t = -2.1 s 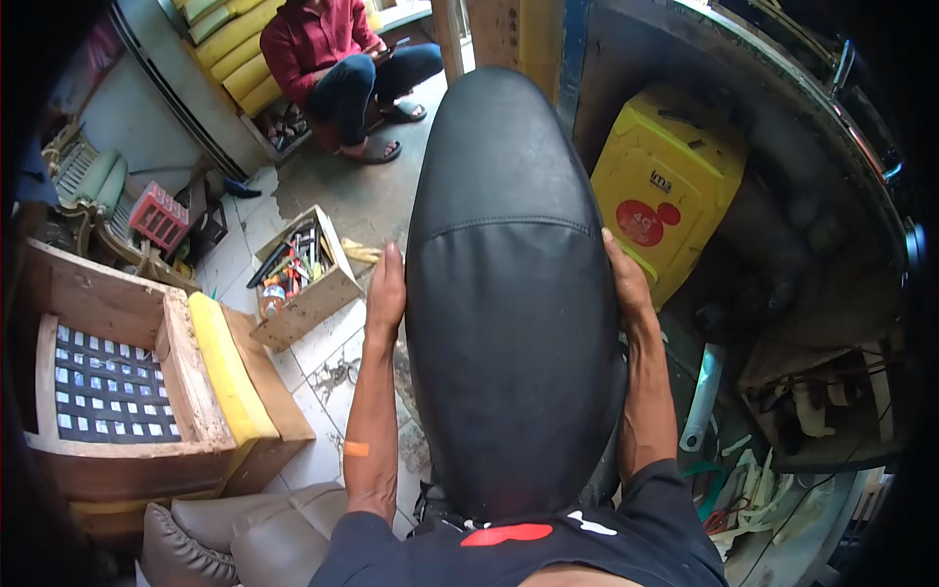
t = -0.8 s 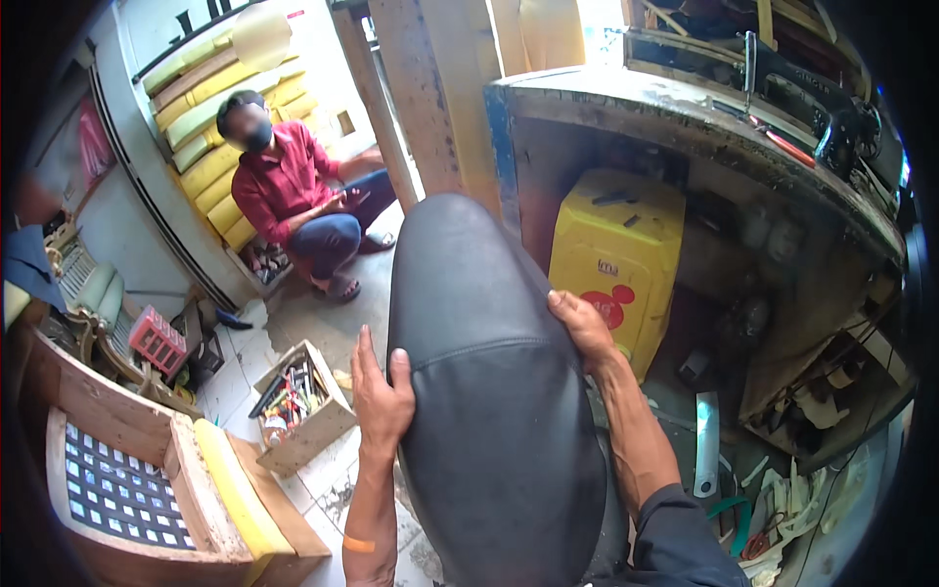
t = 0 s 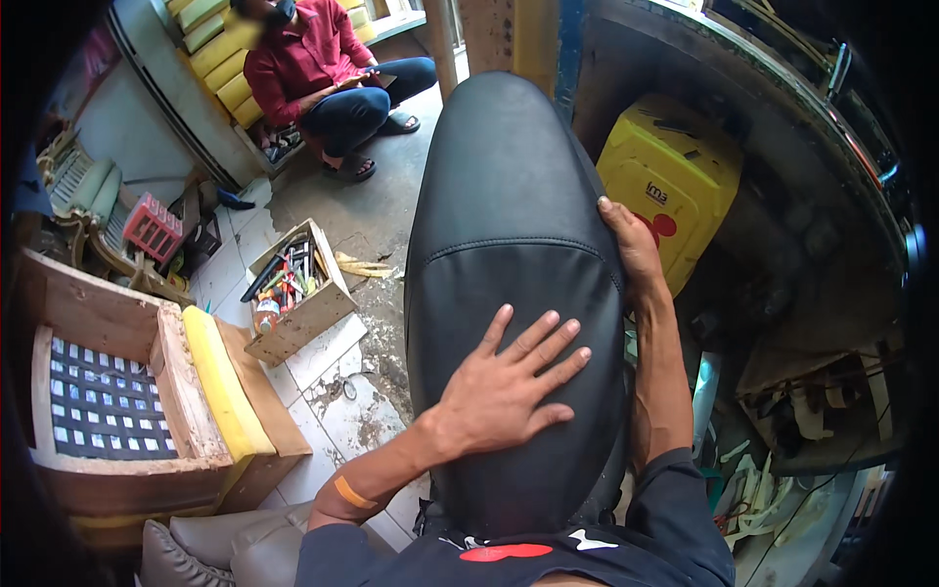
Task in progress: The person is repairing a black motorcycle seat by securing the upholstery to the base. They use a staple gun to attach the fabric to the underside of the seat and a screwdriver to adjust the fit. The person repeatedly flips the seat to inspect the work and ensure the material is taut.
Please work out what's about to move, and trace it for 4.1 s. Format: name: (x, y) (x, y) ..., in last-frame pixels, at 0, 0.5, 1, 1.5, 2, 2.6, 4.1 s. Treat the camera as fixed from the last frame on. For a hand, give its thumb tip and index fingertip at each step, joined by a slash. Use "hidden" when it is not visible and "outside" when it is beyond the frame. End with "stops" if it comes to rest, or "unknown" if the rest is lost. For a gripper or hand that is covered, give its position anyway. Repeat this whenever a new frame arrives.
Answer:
left hand: (569, 418)/(585, 353) (419, 245)/(431, 246) (410, 244)/(435, 247) (405, 341)/(425, 335) (387, 261)/(428, 253) (395, 211)/(433, 215) (386, 214)/(409, 219)
right hand: (604, 197)/(588, 211) (598, 196)/(590, 210) (613, 197)/(585, 214) (629, 196)/(591, 209) (624, 192)/(584, 210) (629, 196)/(590, 202) (619, 206)/(589, 221)

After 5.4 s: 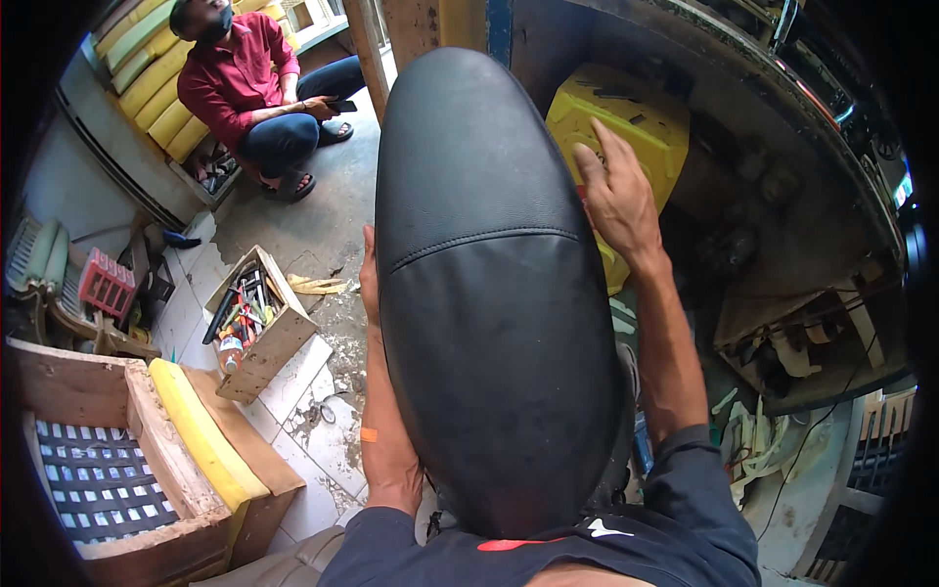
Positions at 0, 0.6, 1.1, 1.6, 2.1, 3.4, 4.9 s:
black motorcycle seat: (496, 291) (473, 299) (479, 290) (482, 295) (470, 323) (417, 327) (486, 370)
blue pneumatic staple gun: hidden hidden hidden hidden (683, 428) (638, 434) (644, 434)
left hand: (366, 227)/(413, 204) (366, 234)/(406, 210) (363, 238)/(395, 218) (354, 242)/(390, 220) (351, 368)/(369, 361) (358, 410)/(352, 410) (445, 470)/(436, 449)
right hand: (567, 155)/(584, 129) (410, 232)/(444, 170) (560, 190)/(544, 200) (553, 198)/(538, 207) (577, 349)/(588, 314) (622, 453)/(641, 436) (622, 440)/(637, 437)

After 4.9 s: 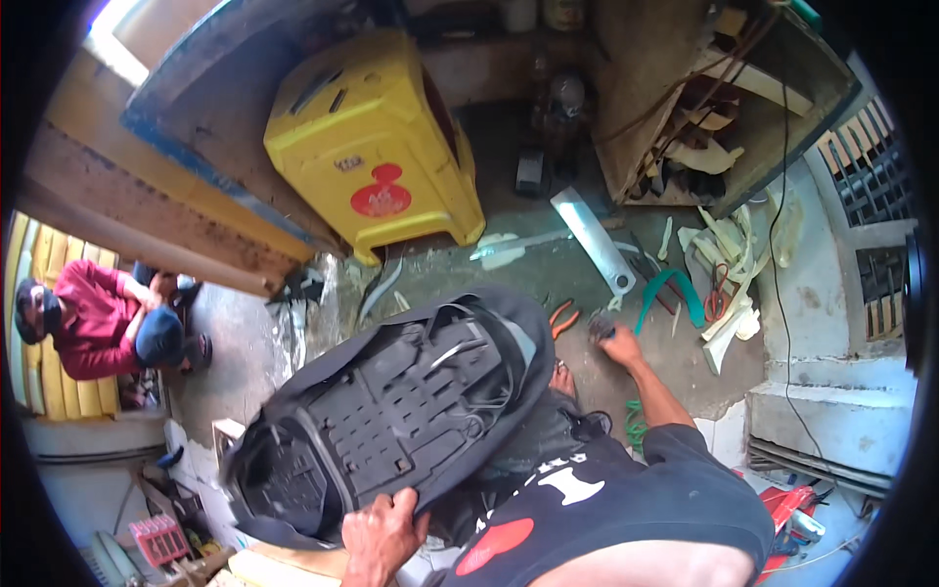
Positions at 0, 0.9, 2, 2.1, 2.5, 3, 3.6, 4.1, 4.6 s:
black motorcycle seat: (393, 418) (376, 446) (375, 446) (375, 446) (371, 448) (370, 450) (379, 448) stops
blue pneumatic staple gun: (605, 327) (554, 315) (580, 380) (577, 382) (570, 386) (602, 333) (592, 387) stops
orange-handled pliers: (562, 318) (562, 318) (562, 318) (562, 318) (562, 318) (562, 318) (562, 318) (560, 327) (585, 364)
left hand: (424, 512)/(401, 506) (543, 421)/(538, 377) (537, 418)/(528, 386) (537, 418)/(529, 383) (536, 420)/(530, 381) (531, 420)/(536, 376) (530, 419)/(525, 393) (531, 421)/(532, 382) (532, 419)/(532, 378)
right hand: (591, 344)/(604, 328) (543, 347)/(550, 327) (617, 383)/(589, 355) (615, 382)/(588, 354) (607, 387)/(595, 357) (617, 358)/(601, 335) (582, 343)/(573, 325) (585, 342)/(580, 328) (632, 378)/(596, 357)

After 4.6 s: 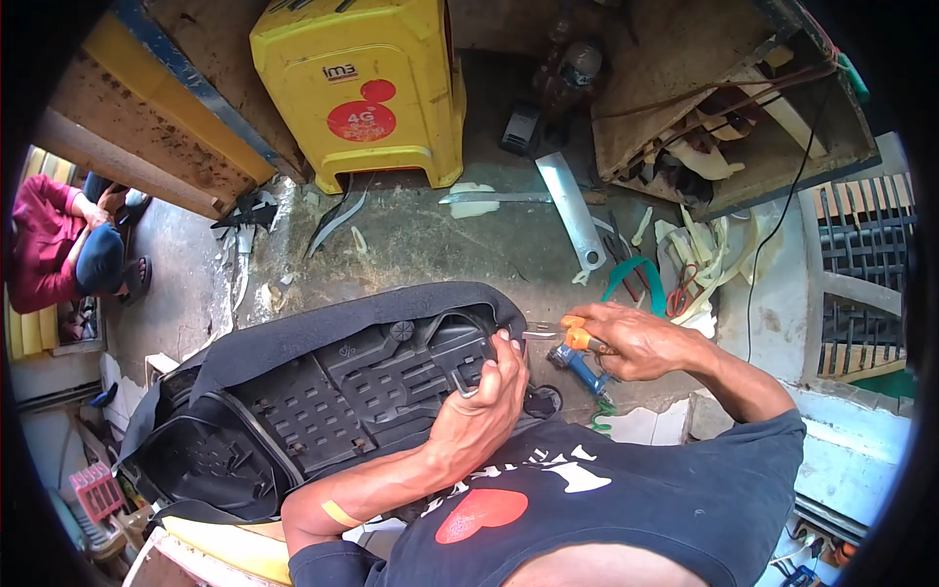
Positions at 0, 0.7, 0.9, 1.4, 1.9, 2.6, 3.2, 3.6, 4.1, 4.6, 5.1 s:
black motorcycle seat: (326, 399) (324, 402) (323, 402) (316, 403) (320, 401) (302, 395) (281, 405) (246, 407) (369, 383) (400, 395) (383, 400)
orange-handled pliers: (572, 336) (558, 322) (555, 320) (548, 316) (560, 323) hidden hidden hidden (590, 311) stops
left hand: (499, 387)/(506, 342) (497, 388)/(507, 346) (498, 386)/(511, 344) (491, 383)/(498, 343) (499, 386)/(501, 347) (534, 368)/(542, 328) (251, 497)/(225, 514) (176, 473)/(172, 454) (227, 360)/(231, 341) (254, 357)/(248, 332) (533, 408)/(549, 379)
right hand: (607, 358)/(572, 329) (599, 338)/(565, 316) (602, 334)/(566, 314) (577, 326)/(567, 306) (574, 348)/(573, 321) (552, 288)/(561, 272) (365, 360)/(318, 302) (338, 394)/(286, 318) (560, 205)/(479, 185) (533, 283)/(544, 267) (519, 249)/(508, 242)

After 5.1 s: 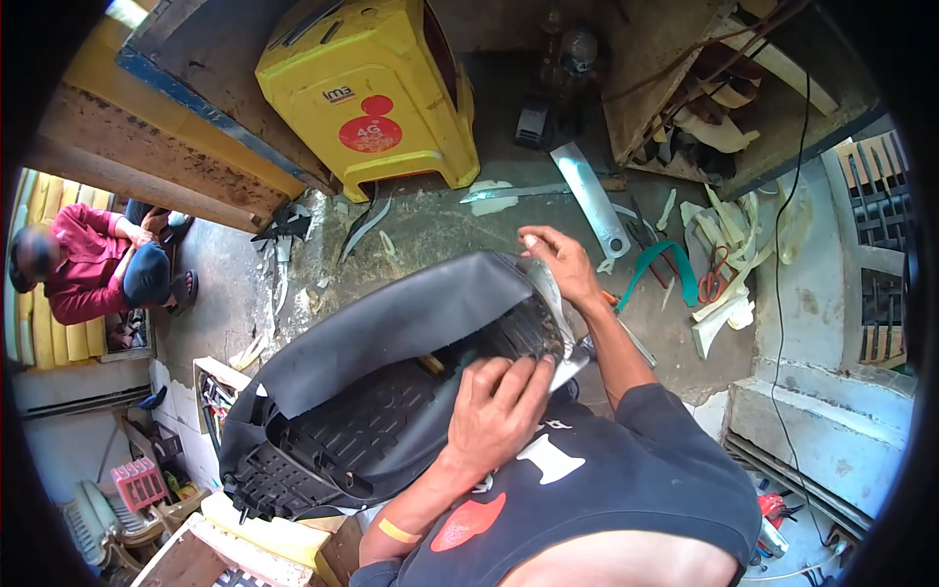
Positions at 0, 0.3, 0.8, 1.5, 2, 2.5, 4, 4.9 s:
black motorcycle seat: (396, 384) (392, 386) (391, 391) (377, 372) (365, 311) (399, 352) (407, 338) (384, 301)
left hand: (539, 393)/(548, 362) (536, 389)/(546, 357) (541, 398)/(543, 369) (387, 505)/(333, 486) (237, 393)/(254, 362) (305, 391)/(311, 355) (437, 209)/(455, 207) (505, 276)/(485, 297)
right hand: (528, 239)/(521, 233) (529, 238)/(509, 242) (512, 236)/(465, 227) (477, 193)/(410, 215) (541, 153)/(471, 153) (525, 225)/(478, 230) (389, 215)/(421, 155) (479, 265)/(472, 246)

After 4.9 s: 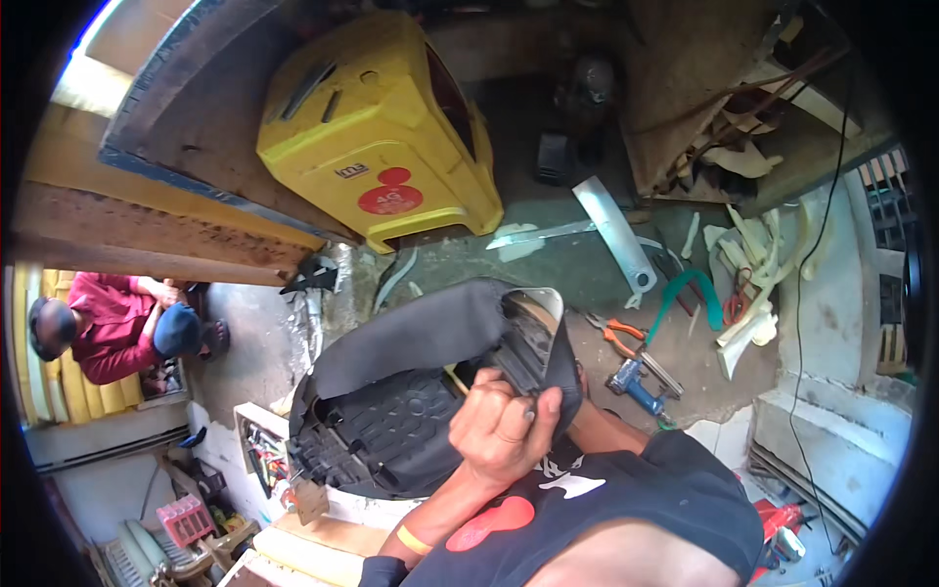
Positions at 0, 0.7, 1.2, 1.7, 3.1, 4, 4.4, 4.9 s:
black motorcycle seat: (428, 389) (403, 428) (425, 425) (407, 438) (404, 438) (141, 490) (169, 508) (430, 422)
blue pneumatic staple gun: (641, 383) (644, 371) (609, 363) (620, 367) (638, 343) hidden hidden hidden
left hand: (543, 375)/(525, 397) (535, 408)/(519, 400) (608, 411)/(570, 404) (554, 413)/(541, 430) (544, 415)/(528, 416) unknown
right hand: (514, 337)/(504, 311) (638, 384)/(654, 362) (604, 371)/(609, 343) (614, 387)/(623, 370) (636, 371)/(641, 351) (421, 351)/(410, 328) (351, 275)/(335, 302) (656, 250)/(637, 251)

